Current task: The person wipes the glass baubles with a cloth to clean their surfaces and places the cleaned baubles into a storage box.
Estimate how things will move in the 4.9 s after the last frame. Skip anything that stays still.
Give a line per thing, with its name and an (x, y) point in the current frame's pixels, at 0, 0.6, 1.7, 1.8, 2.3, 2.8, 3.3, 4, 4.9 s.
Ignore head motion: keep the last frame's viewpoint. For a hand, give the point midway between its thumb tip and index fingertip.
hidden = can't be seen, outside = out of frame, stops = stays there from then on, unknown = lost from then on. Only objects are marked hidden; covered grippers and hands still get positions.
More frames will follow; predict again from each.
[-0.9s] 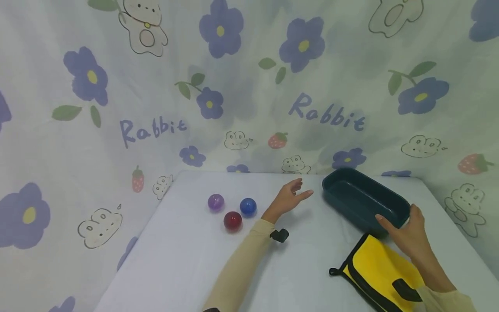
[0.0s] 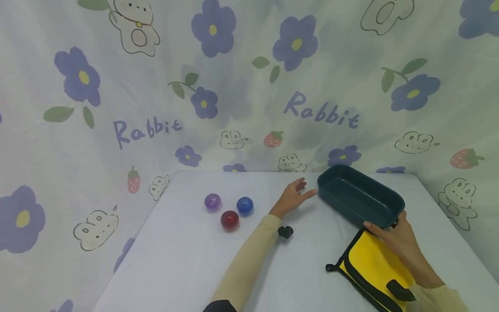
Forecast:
dark teal storage box: (360, 198) (352, 198) (343, 197) (342, 197) (335, 195) (327, 195) (319, 196) (307, 195) (298, 196)
left hand: (303, 185) (307, 187) (308, 192) (307, 193) (300, 193) (294, 194) (286, 195) (273, 198) (267, 201)
right hand: (376, 213) (372, 213) (366, 210) (365, 210) (357, 208) (352, 206) (343, 205) (331, 202) (321, 201)

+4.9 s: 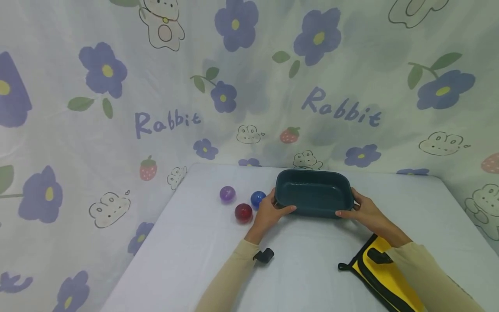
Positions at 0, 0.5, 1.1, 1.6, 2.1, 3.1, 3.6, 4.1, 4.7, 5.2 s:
yellow cloth with black trim: (382, 276) (382, 276) (382, 276) (382, 276) (382, 276) (394, 272) (393, 272) (393, 271) (387, 266) (379, 252)
left hand: (281, 197) (279, 198) (278, 198) (278, 197) (278, 198) (279, 201) (258, 202) (235, 208) (236, 212) (238, 213)
right hand: (337, 200) (334, 200) (353, 193) (397, 211) (404, 237) (401, 261) unknown

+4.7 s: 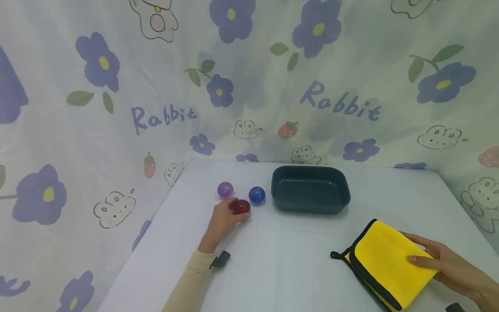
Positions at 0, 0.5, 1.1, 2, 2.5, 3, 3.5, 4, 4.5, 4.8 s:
yellow cloth with black trim: (388, 263) (383, 250) (372, 228) (353, 194) (324, 187) (312, 191) (312, 194) (313, 194) (309, 191) (308, 189)
red glass bauble: (242, 208) (243, 210) (253, 204) (288, 189) (300, 190) (299, 192) (300, 189) (299, 187) (294, 189) (295, 193)
left hand: (234, 209) (236, 210) (248, 203) (282, 189) (297, 190) (300, 197) (297, 188) (294, 183) (294, 191) (298, 198)
right hand: (399, 249) (390, 233) (381, 214) (358, 182) (323, 181) (306, 192) stops

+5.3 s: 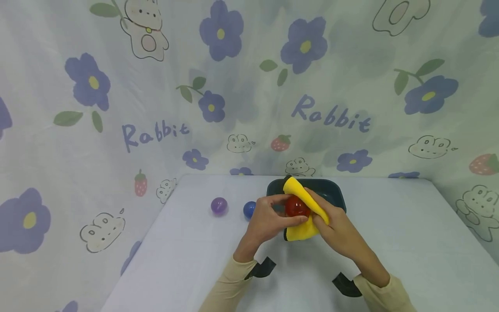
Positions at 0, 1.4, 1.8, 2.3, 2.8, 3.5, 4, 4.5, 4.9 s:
left hand: (294, 207) (288, 203) (292, 211) (294, 209) (292, 202) (288, 199) (292, 208) (297, 209) (296, 208)

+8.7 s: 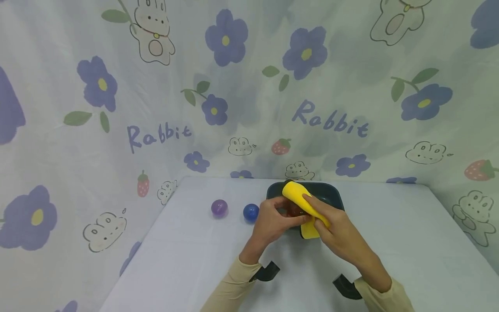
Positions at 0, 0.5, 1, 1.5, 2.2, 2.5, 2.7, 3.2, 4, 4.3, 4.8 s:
left hand: (297, 213) (301, 211) (298, 205) (291, 198) (290, 207) (293, 212) (297, 211) (296, 207) (290, 200) (288, 202) (294, 215)

